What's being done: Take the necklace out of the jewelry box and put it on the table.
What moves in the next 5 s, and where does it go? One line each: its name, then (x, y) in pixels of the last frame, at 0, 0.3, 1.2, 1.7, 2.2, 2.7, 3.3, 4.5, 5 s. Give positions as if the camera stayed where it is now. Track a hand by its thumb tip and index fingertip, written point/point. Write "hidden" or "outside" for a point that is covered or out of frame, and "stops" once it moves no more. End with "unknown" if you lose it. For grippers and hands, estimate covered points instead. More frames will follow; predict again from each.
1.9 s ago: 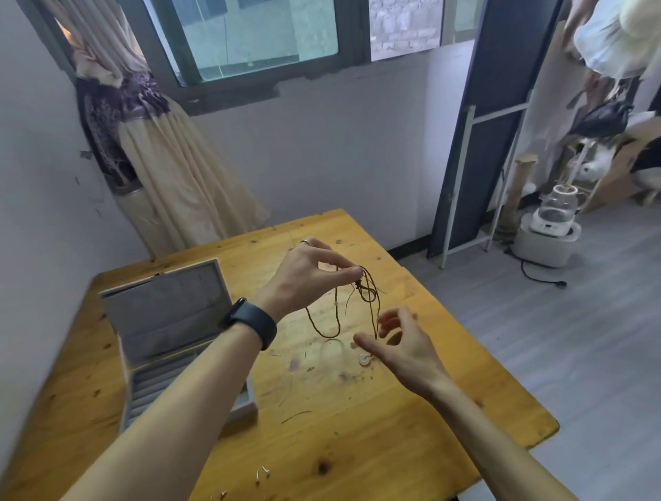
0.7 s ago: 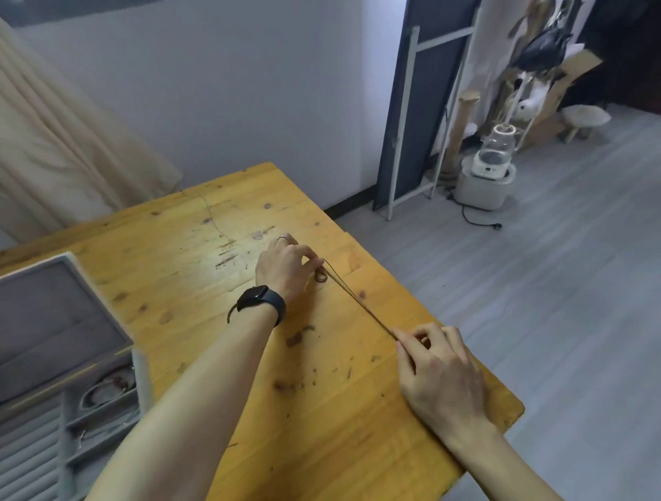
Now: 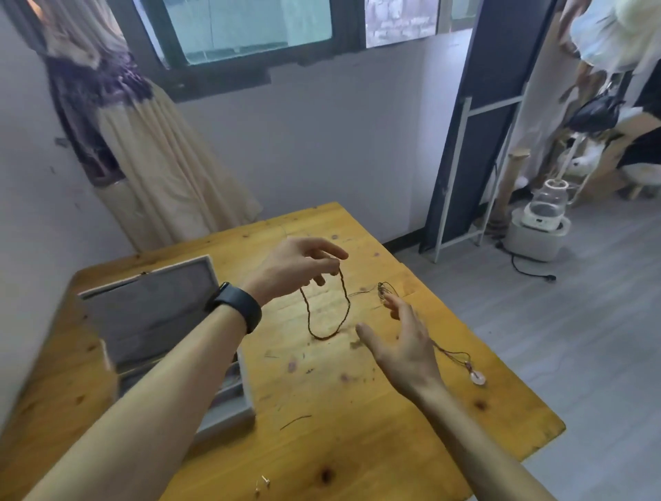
dark red beaded necklace: (325, 307) (319, 322) (382, 361) (383, 357) (385, 355) (389, 332) stops
left hand: (334, 265)/(345, 259) (306, 264)/(315, 255) (355, 300)/(360, 299) (358, 297)/(359, 295) (361, 292)/(360, 291) (288, 333)/(291, 321) (137, 298)/(117, 268) (130, 290)/(125, 270) (130, 293)/(127, 271)
right hand: (360, 324)/(381, 295) (325, 324)/(323, 341) (421, 416)/(432, 435) (419, 407)/(431, 423) (415, 404)/(433, 421) (321, 381)/(330, 375) (181, 303)/(189, 288) (167, 270)/(170, 274) (173, 279)/(180, 275)

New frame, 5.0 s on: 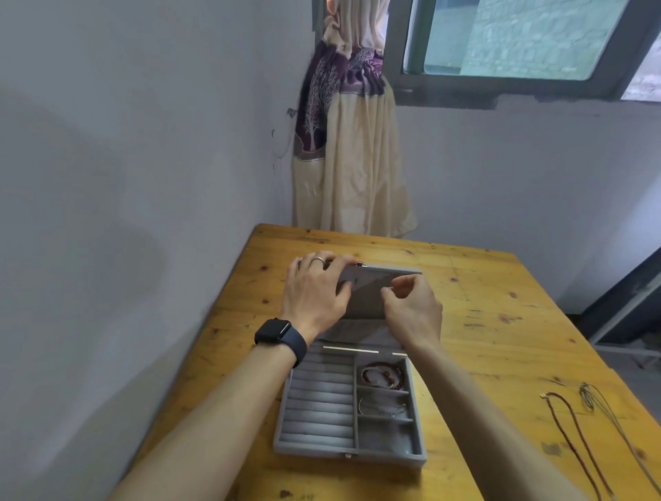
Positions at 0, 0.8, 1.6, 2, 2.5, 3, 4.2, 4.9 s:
thin chain necklace with round pale pendant: (388, 295) (381, 295) (418, 316) (506, 380) (520, 362) outside (535, 469) (548, 474)
left hand: (347, 279)/(351, 257) (343, 281)/(351, 258) (429, 298)/(430, 302) (505, 290)/(499, 297) (548, 373)/(549, 360) (527, 437)/(515, 437) (515, 391)/(507, 392) (524, 390)/(533, 393)
right hand: (387, 283)/(394, 282) (379, 278)/(377, 282) (440, 302)/(433, 303) (512, 298)/(503, 289) (565, 361)/(562, 340) (548, 459)/(532, 433) outside outside

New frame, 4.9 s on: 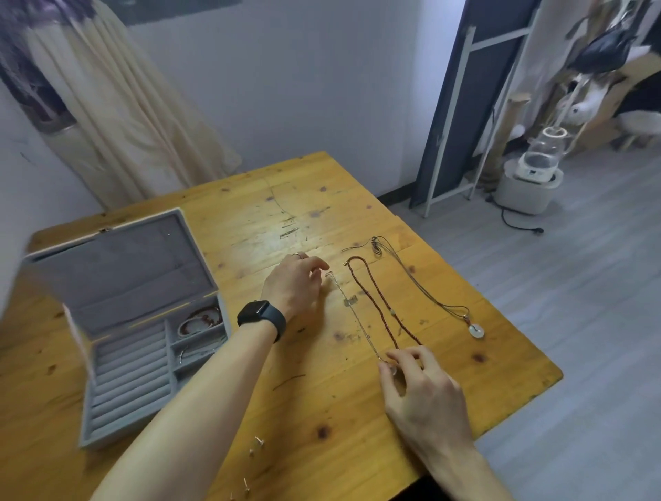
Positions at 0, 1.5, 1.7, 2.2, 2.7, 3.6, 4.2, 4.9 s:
thin silver chain necklace with small charm: hidden hidden hidden (142, 252) (144, 251) (211, 313) (267, 306) (331, 317)
left hand: (319, 267)/(330, 265) (116, 257)/(94, 227) (112, 259)/(89, 226) (111, 265)/(90, 228) (104, 264)/(85, 223) (188, 289)/(202, 289) (220, 264)/(233, 269) (308, 281)/(310, 287)
right hand: (380, 374)/(385, 362) (158, 250)/(170, 253) (158, 228)/(161, 236) (135, 236)/(126, 245) (131, 235)/(134, 245) (184, 278)/(187, 288) (283, 342)/(284, 350) (360, 353)/(353, 343)

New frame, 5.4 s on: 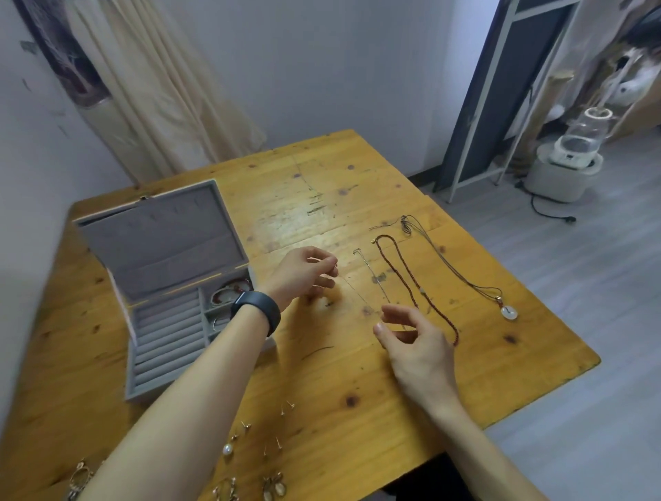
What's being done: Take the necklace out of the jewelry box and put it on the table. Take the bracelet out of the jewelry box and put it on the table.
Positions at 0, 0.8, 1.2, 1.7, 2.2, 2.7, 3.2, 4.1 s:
silver bangle bracelet with charm: (232, 318) (232, 318) (232, 318) (232, 318) (232, 318) (232, 318) (232, 318) (218, 325)
left hand: (335, 258)/(336, 262) (338, 244)/(339, 245) (331, 249)/(332, 244) (344, 279)/(340, 269) (349, 273)/(345, 265) (320, 281)/(326, 266) (192, 332)/(185, 301) (189, 337)/(185, 307)
right hand: (378, 323)/(381, 307) (370, 337)/(373, 330) (376, 350)/(380, 331) (371, 360)/(374, 339) (375, 370)/(378, 343) (360, 366)/(359, 337) (221, 321)/(224, 310) (212, 313)/(226, 324)

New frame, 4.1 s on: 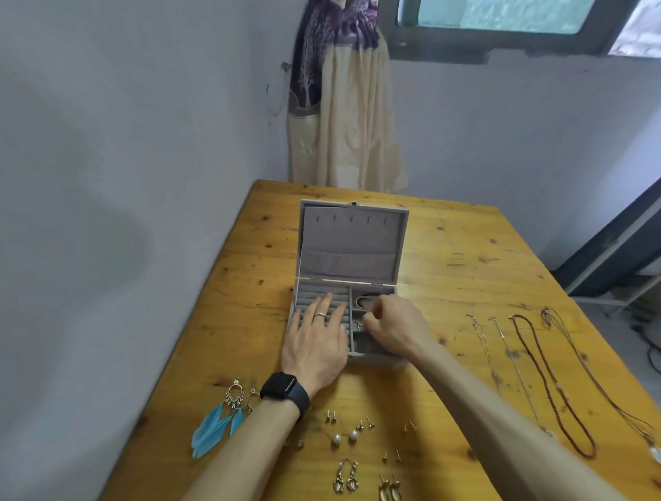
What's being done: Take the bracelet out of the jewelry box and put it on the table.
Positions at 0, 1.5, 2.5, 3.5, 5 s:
silver bangle bracelet with charm: (362, 324) (413, 327) (484, 447) stops
thin chain bracelet: hidden hidden (391, 334) hidden (388, 303)
left hand: (343, 323)/(342, 298) (413, 336)/(412, 318) (477, 430)/(456, 427) (399, 339)/(398, 328) (342, 310)/(337, 286)
right hand: (365, 313)/(371, 327) (425, 319)/(415, 313) (506, 447)/(502, 435) (466, 384)/(464, 364) (388, 296)/(389, 302)

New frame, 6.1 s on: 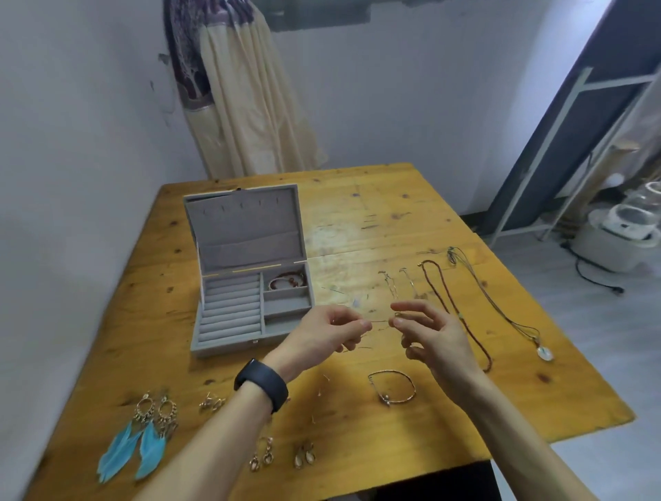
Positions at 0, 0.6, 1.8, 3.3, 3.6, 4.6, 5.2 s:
thin chain bracelet: (379, 321) (383, 305) (366, 341) stops
pale cord bracelet: (285, 282) (285, 282) (285, 282) (327, 297) (356, 301) (354, 311) (355, 312)
red bead bracelet: (287, 281) (287, 281) (287, 281) (287, 281) (287, 281) (299, 275) (329, 250)
left hand: (371, 321)/(371, 328) (371, 296)/(368, 304) (352, 309)/(344, 308) (321, 288)/(323, 290) (353, 293)/(347, 297) (307, 278)/(288, 277) (324, 237)/(327, 241)
right hand: (391, 320)/(391, 306) (391, 313)/(394, 323) (376, 316)/(380, 303) (337, 289)/(339, 285) (365, 292)/(367, 289) (361, 296)/(365, 294) (363, 279)/(364, 270)

